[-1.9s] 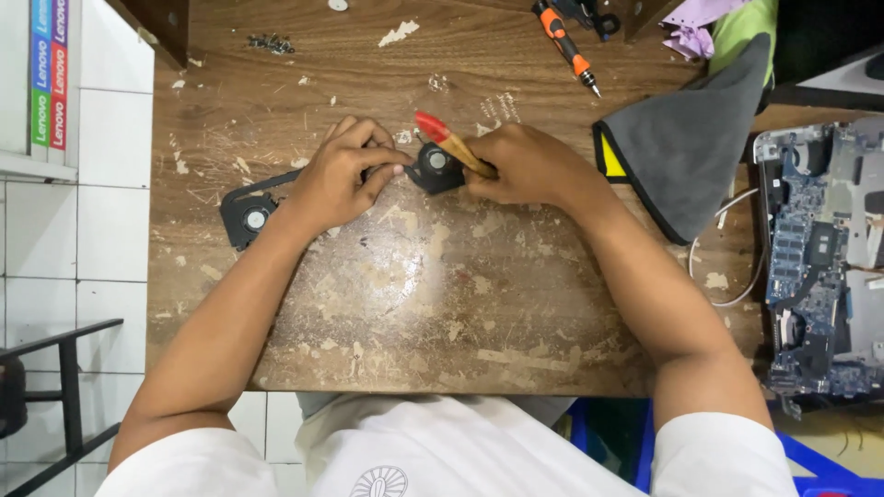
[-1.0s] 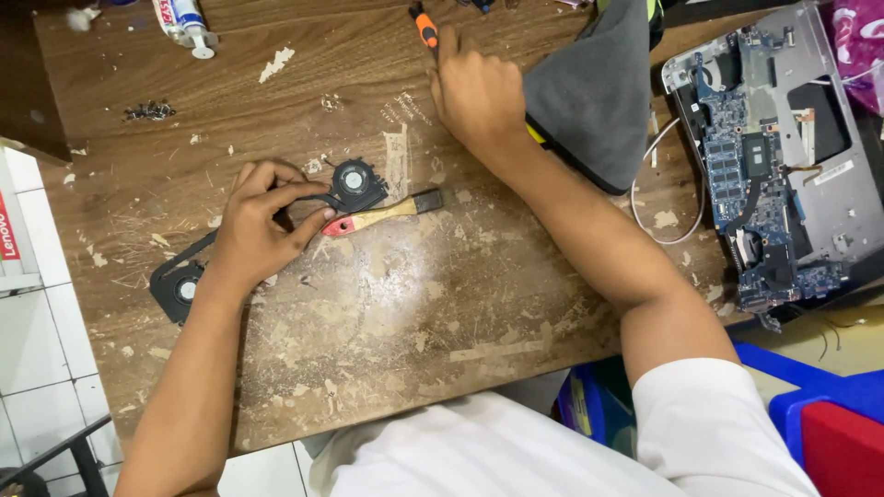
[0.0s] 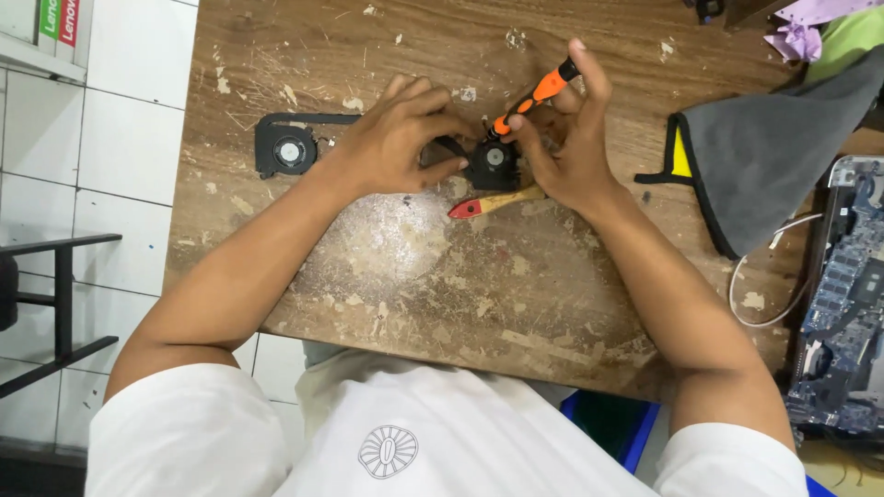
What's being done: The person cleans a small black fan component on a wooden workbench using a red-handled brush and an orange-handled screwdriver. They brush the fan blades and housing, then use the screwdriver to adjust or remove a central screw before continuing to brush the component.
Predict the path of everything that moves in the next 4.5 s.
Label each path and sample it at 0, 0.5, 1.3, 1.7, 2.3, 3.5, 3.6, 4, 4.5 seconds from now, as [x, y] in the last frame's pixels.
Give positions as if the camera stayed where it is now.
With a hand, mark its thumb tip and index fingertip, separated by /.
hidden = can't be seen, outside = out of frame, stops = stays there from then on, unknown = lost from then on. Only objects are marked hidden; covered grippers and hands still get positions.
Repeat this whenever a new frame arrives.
orange and black screwdriver: [533, 98] [517, 115] [524, 118] [510, 119] [521, 113] [503, 120] [511, 115] [509, 127] [514, 126]
left hand: [466, 174]/[472, 142] [463, 171]/[470, 142] [517, 124]/[529, 99] [534, 133]/[537, 111] [521, 117]/[536, 103] [531, 126]/[530, 113] [523, 121]/[532, 108] [530, 134]/[528, 123] [531, 138]/[533, 123]
right hand: [513, 115]/[574, 51] [508, 128]/[556, 80] [487, 141]/[488, 120] [499, 139]/[488, 124] [497, 134]/[493, 121] [496, 138]/[493, 138] [495, 135]/[495, 132] [478, 138]/[495, 129] [484, 131]/[506, 137]

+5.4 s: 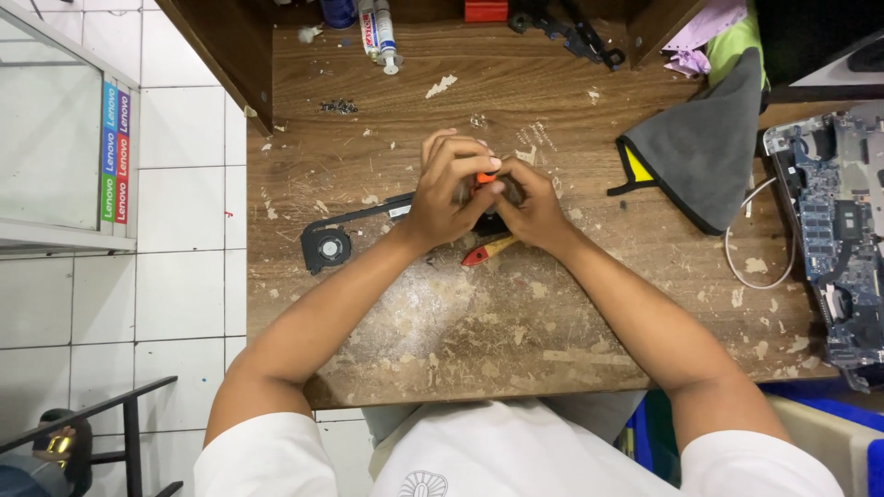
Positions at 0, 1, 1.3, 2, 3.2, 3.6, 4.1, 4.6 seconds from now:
orange and black screwdriver: [485, 178] [488, 177] [489, 174] [493, 184] [487, 172] [487, 182] [517, 156] [516, 150]
left hand: [503, 183]/[499, 161] [505, 181]/[502, 160] [492, 177]/[504, 156] [510, 187]/[508, 169] [497, 173]/[501, 160] [509, 190]/[503, 170] [472, 166]/[489, 135] [478, 165]/[499, 140]
right hand: [484, 188]/[484, 186] [482, 194]/[478, 180] [484, 193]/[486, 183] [476, 191]/[487, 185] [484, 191]/[479, 173] [487, 190]/[486, 179] [500, 171]/[503, 157] [499, 163]/[506, 154]

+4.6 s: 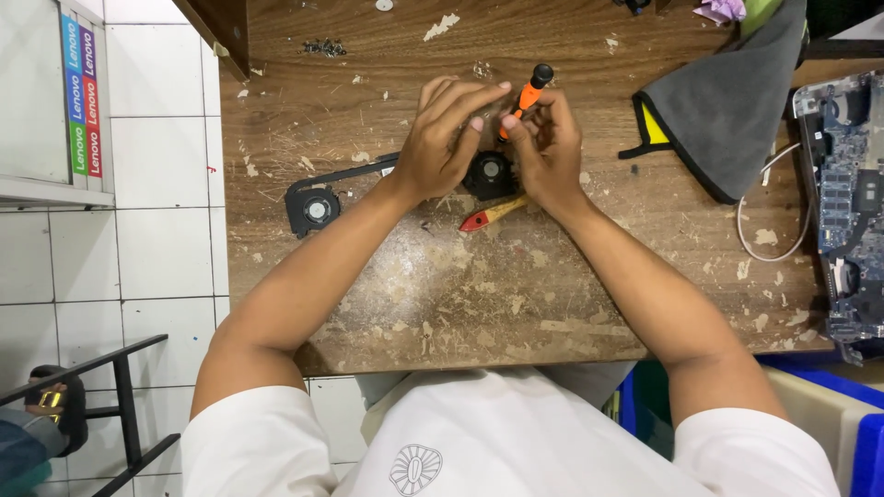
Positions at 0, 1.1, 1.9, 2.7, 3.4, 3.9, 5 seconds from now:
orange and black screwdriver: [524, 102] [505, 120] [505, 122] [505, 118] [508, 116] [504, 109] [511, 119]
left hand: [481, 119]/[505, 90] [495, 138]/[508, 103] [499, 135]/[513, 98] [514, 130]/[523, 99] [526, 132]/[515, 100] [526, 115]/[510, 91] [523, 127]/[521, 101]
right hand: [504, 117]/[512, 107] [504, 134]/[487, 123] [498, 137]/[496, 126] [491, 136]/[510, 125] [507, 135]/[492, 119] [499, 134]/[514, 127] [498, 136]/[496, 126]

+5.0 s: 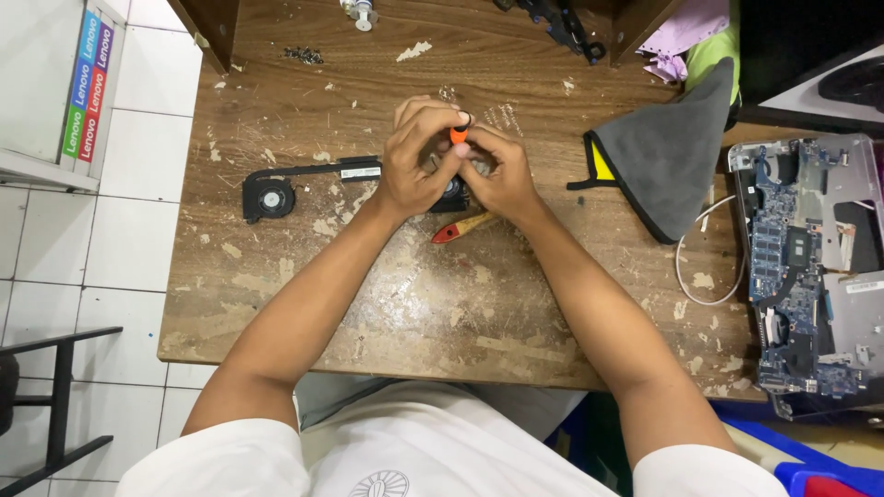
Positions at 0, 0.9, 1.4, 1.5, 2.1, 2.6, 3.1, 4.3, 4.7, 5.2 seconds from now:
right hand: [448, 153]/[447, 142] [453, 153]/[463, 146] [455, 151]/[452, 131] [457, 149]/[453, 134] [463, 147]/[460, 137] [452, 152]/[454, 141] [447, 159]/[443, 143] [455, 151]/[472, 154] [448, 152]/[444, 147] [455, 152]/[455, 147]

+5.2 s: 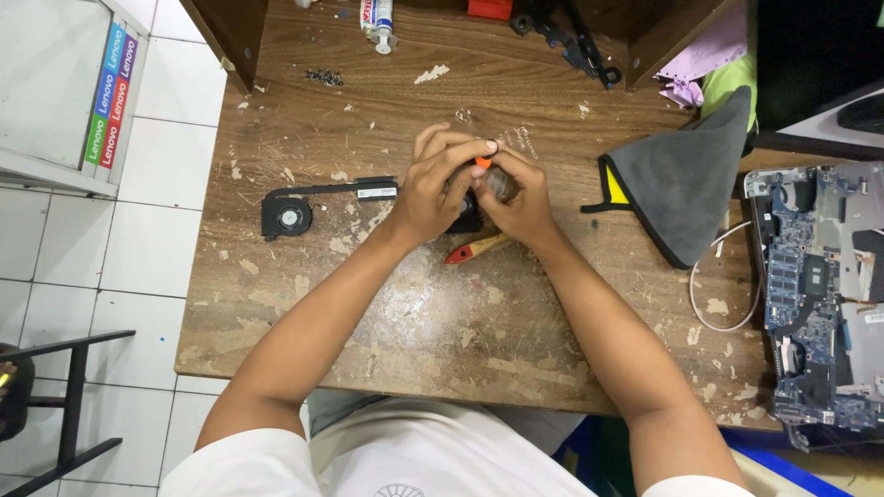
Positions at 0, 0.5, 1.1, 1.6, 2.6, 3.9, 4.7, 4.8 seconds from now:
orange and black screwdriver: [482, 163] [477, 159] [473, 161] [478, 160] [479, 164] [489, 170] [509, 167] [521, 172]
left hand: [479, 165]/[492, 145] [487, 166]/[485, 142] [486, 168]/[480, 140] [485, 170]/[491, 139] [462, 167]/[486, 146] [472, 173]/[497, 152] [461, 224]/[475, 171] [463, 231]/[480, 182]
right hand: [472, 176]/[472, 170] [466, 176]/[477, 166] [465, 174]/[467, 161] [471, 171]/[479, 165] [463, 176]/[479, 163] [464, 175]/[478, 159] [480, 176]/[494, 154] [490, 179]/[516, 146]

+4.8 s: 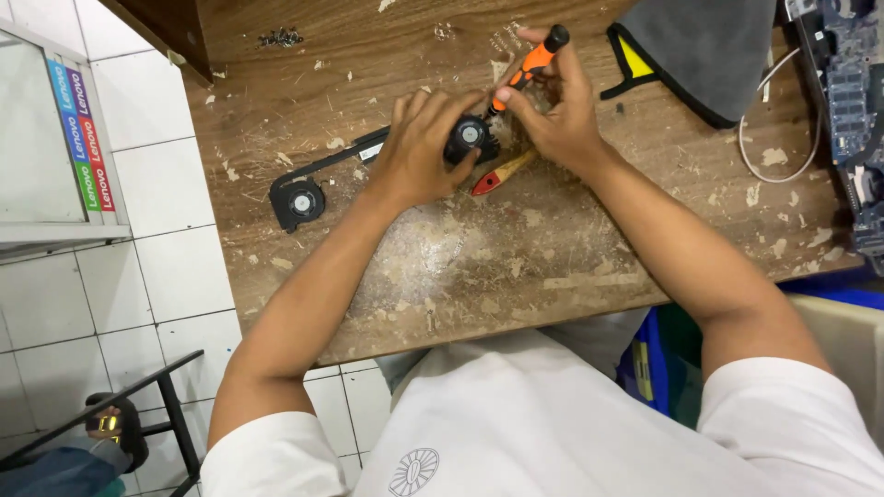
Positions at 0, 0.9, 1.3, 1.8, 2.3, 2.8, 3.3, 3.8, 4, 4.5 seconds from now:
orange and black screwdriver: [528, 66] [526, 92] [523, 94] [520, 101] [513, 109] [512, 109] [502, 117] [511, 97] stops
left hand: [479, 156]/[483, 96] [488, 164]/[481, 132] [487, 165]/[483, 134] [487, 168]/[483, 139] [487, 166]/[482, 136] [488, 169]/[482, 135] [484, 161]/[477, 137] stops
right hand: [495, 87]/[515, 36] [498, 105]/[524, 58] [493, 108]/[520, 61] [489, 126]/[506, 81] [493, 129]/[494, 75] [490, 132]/[494, 86] [488, 134]/[479, 91] [491, 125]/[489, 86] [492, 127]/[489, 91] [487, 128]/[494, 96]

